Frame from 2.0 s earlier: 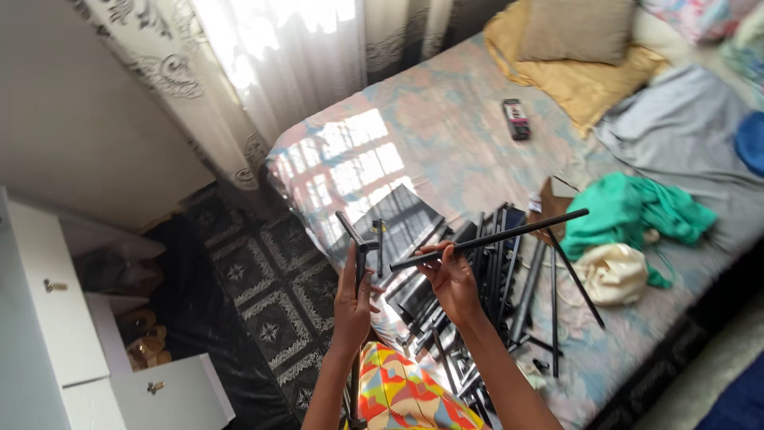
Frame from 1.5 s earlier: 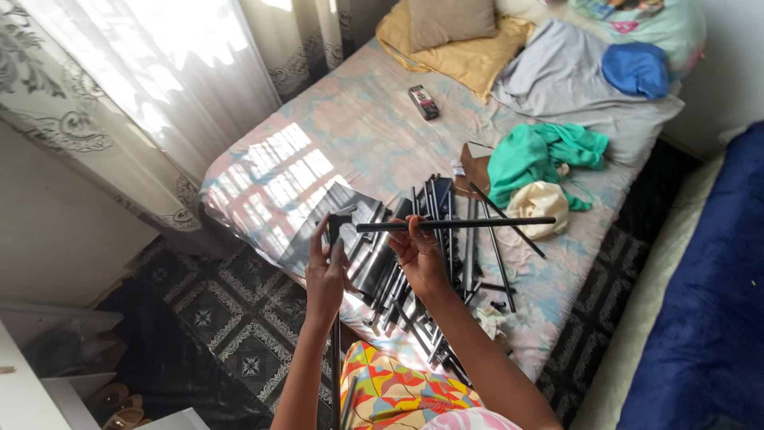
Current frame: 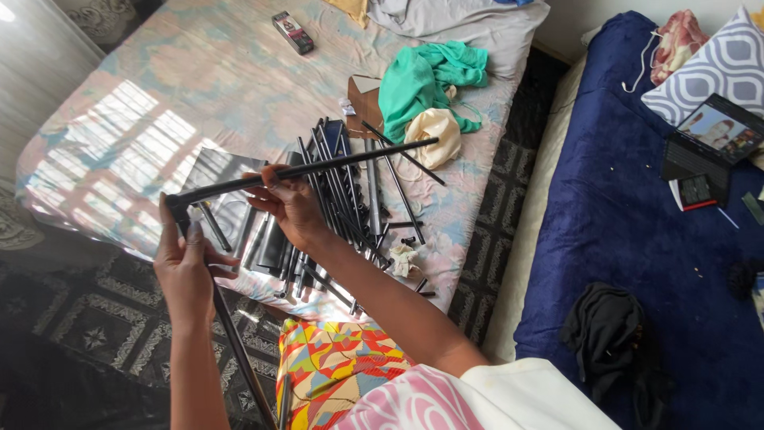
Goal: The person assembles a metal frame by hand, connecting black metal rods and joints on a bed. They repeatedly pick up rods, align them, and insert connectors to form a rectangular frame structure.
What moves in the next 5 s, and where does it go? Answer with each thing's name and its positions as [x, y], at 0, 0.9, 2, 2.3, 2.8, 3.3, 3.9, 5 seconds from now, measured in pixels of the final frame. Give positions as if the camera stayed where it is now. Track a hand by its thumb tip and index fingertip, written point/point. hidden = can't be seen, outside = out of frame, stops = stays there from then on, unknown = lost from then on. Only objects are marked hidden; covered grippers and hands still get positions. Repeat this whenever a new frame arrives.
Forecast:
black frame section with corner joints and short legs: [233, 334] [243, 339] [242, 301] [247, 312] [257, 316] [181, 361] [172, 422] [193, 378]
long black metal rod: [310, 168] [322, 161] [41, 166] [95, 174] [132, 176] [283, 213] [374, 218] [349, 218]
left hand: [199, 225]/[166, 196] [212, 232]/[177, 201] [63, 317]/[92, 307] [77, 323]/[92, 316] [93, 317]/[109, 311] [156, 264]/[160, 254] [121, 334]/[129, 334] [168, 299]/[181, 298]
right hand: [267, 177]/[265, 173] [273, 174]/[272, 173] [345, 169]/[338, 168] [333, 196]/[326, 197] [316, 209]/[309, 211] [273, 202]/[261, 208] [350, 210]/[350, 217] [384, 252]/[376, 256]

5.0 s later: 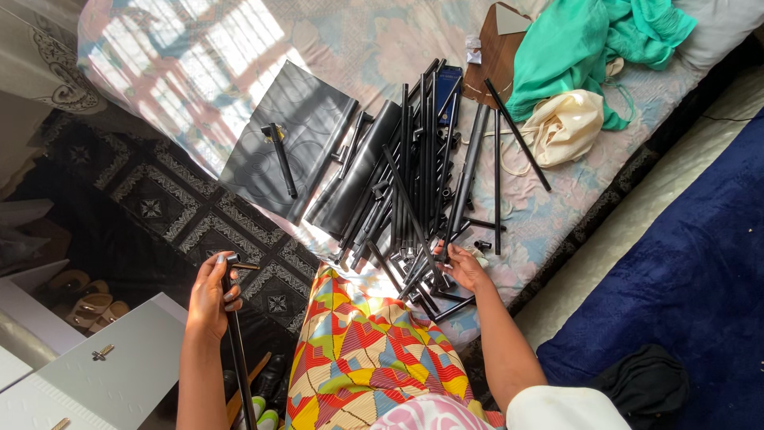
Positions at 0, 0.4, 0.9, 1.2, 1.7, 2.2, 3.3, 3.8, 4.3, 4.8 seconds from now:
black frame section with corner joints and short legs: [238, 352] [242, 356] [246, 361] [266, 369] [279, 408] [286, 405] [272, 400] [217, 391] [288, 409] [266, 411]
medium black metal rod: [439, 253] [459, 218] [457, 227] [395, 230] [359, 274] [323, 302] [258, 315] [167, 316] [295, 302] [344, 293]
left hand: [220, 257]/[232, 256] [224, 260]/[235, 258] [228, 264]/[238, 262] [257, 266]/[266, 258] [255, 299]/[273, 280] [295, 319]/[263, 293] [251, 313]/[233, 305] [177, 304]/[153, 302] [308, 294]/[288, 279] [235, 341]/[223, 280]
right hand: [449, 243]/[439, 242] [454, 239]/[444, 236] [447, 255]/[442, 253] [429, 260]/[423, 257] [404, 285]/[398, 269] [389, 303]/[381, 304] [317, 336]/[321, 326] [441, 261]/[451, 254] [366, 283]/[355, 256] [372, 305]/[355, 283]

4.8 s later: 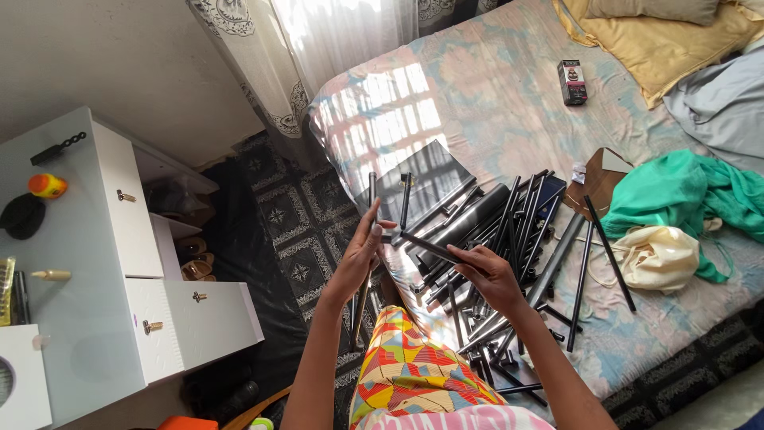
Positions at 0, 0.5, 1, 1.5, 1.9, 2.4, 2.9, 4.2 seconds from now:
black frame section with corner joints and short legs: [361, 299] [337, 310] [335, 321] [337, 321] [332, 311] [330, 293] [320, 259] [343, 274]
medium black metal rod: [439, 251] [416, 246] [404, 248] [403, 241] [396, 207] [390, 216] [383, 224] [260, 185]
left hand: [377, 228]/[376, 201] [364, 221]/[373, 206] [357, 219]/[368, 216] [359, 218]/[367, 219] [324, 198]/[338, 193] [314, 203]/[329, 188] [301, 201]/[334, 200] [234, 237]/[240, 235]
right hand: [456, 269]/[451, 246] [444, 260]/[434, 244] [450, 264]/[425, 250] [428, 252]/[420, 238] [471, 212]/[457, 202] [451, 219]/[448, 210] [443, 224]/[440, 216] [428, 284]/[422, 291]

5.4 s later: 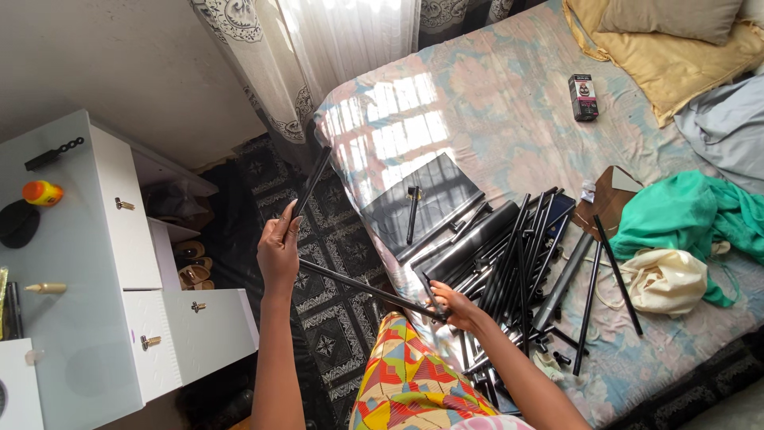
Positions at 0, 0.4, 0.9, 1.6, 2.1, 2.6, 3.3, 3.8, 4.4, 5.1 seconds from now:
black frame section with corner joints and short legs: [361, 288] [303, 266] [297, 257] [305, 269] [326, 285] [327, 315] [352, 332] [388, 342] [339, 348] [346, 351]
medium black metal rod: [309, 189] [346, 226] [347, 224] [360, 227] [381, 253] [393, 262] [427, 306] [471, 352] [414, 327] [427, 327]
short black rod with joint: [412, 215] [412, 215] [400, 205] [392, 205] [445, 286] [495, 340] [480, 334] [445, 301] [398, 281] [423, 274]
small black connector: [561, 360] [561, 360] [561, 360] [561, 360] [561, 360] [561, 360] [561, 360] [561, 360] [561, 360] [538, 345]
left hand: [301, 221]/[297, 203] [339, 235]/[321, 224] [340, 230]/[321, 221] [351, 236]/[328, 227] [329, 257]/[324, 240] [360, 268]/[338, 270] [385, 286]/[383, 305] [422, 314]/[420, 336] [371, 311]/[372, 329] [388, 308]/[387, 322]
right hand: [436, 289]/[434, 283] [423, 245]/[420, 242] [404, 215]/[417, 214] [408, 227]/[398, 220] [443, 252]/[430, 248] [493, 275]/[476, 276] [485, 291]/[484, 279] [448, 270]/[442, 270] [497, 288]/[503, 289] [534, 346]/[541, 331]

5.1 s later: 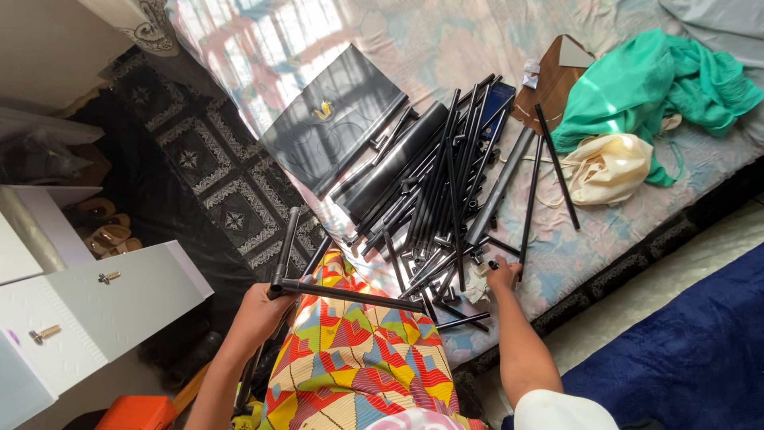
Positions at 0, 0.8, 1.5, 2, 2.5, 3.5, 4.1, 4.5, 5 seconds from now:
black frame section with corner joints and short legs: [257, 352] [286, 372] [299, 367] [291, 368] [290, 360] [234, 383] [223, 394] [225, 394] [230, 393]
medium black metal rod: [355, 296] [396, 317] [415, 346] [410, 344] [409, 326] [315, 268] [304, 273] [311, 279] [315, 275]
short black rod with joint: [314, 263] [347, 271] [359, 293] [349, 281] [347, 251] [394, 238] [382, 233] [386, 232] [392, 230]
small black connector: [493, 264] [384, 230] [372, 265] [360, 262] [359, 229] hidden hidden hidden hidden
left hand: [303, 287]/[305, 302] [332, 306]/[333, 318] [346, 330]/[348, 346] [338, 314]/[338, 338] [329, 290]/[344, 298] [210, 281]/[257, 289] [189, 290]/[242, 298] [200, 295]/[246, 308] [207, 294]/[250, 313]
right hand: [489, 265]/[496, 248] [403, 233]/[390, 211] [389, 263]/[372, 240] [372, 265]/[360, 241] [376, 264]/[393, 210] [406, 250]/[403, 234] [402, 256]/[400, 242] [405, 265]/[401, 250] [408, 252]/[406, 234]

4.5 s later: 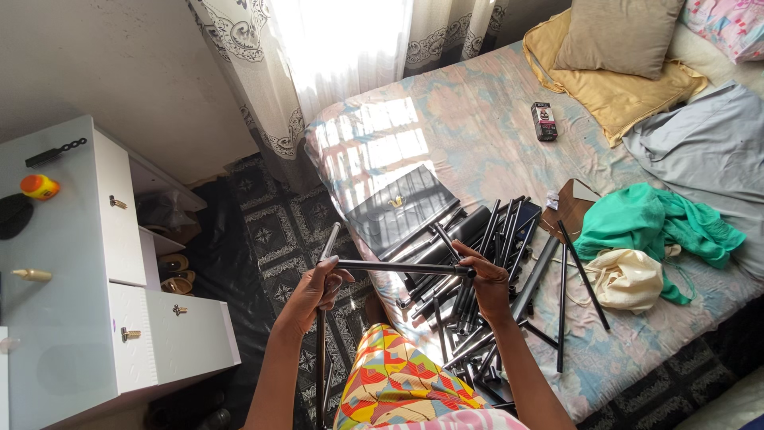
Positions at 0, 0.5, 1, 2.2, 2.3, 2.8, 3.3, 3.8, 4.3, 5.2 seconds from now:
black frame section with corner joints and short legs: [321, 340] [324, 342] [321, 342] [309, 336] [308, 336] [300, 339] [313, 342] [315, 341] [309, 343] [329, 341]
medium black metal rod: [400, 266] [402, 266] [397, 260] [394, 261] [395, 262] [394, 270] [378, 245] [391, 253] [399, 264] [401, 251]
short black rod with joint: [451, 247] [453, 252] [453, 265] [457, 285] [458, 285] [459, 293] [464, 268] [464, 263] [459, 270] [458, 258]
left hand: [333, 258]/[349, 282] [335, 260]/[350, 288] [332, 256]/[346, 276] [330, 244]/[340, 253] [332, 246]/[340, 256] [331, 251]/[336, 259] [317, 241]/[327, 249] [326, 244]/[335, 251] [333, 248]/[340, 253] [342, 238]/[353, 247]
right hand: [460, 274]/[460, 260] [461, 270]/[462, 255] [456, 267]/[455, 252] [446, 287]/[445, 278] [443, 290]/[444, 287] [439, 298]/[449, 305] [438, 283]/[454, 250] [483, 239]/[455, 262] [464, 240]/[461, 282] [453, 232]/[462, 264]

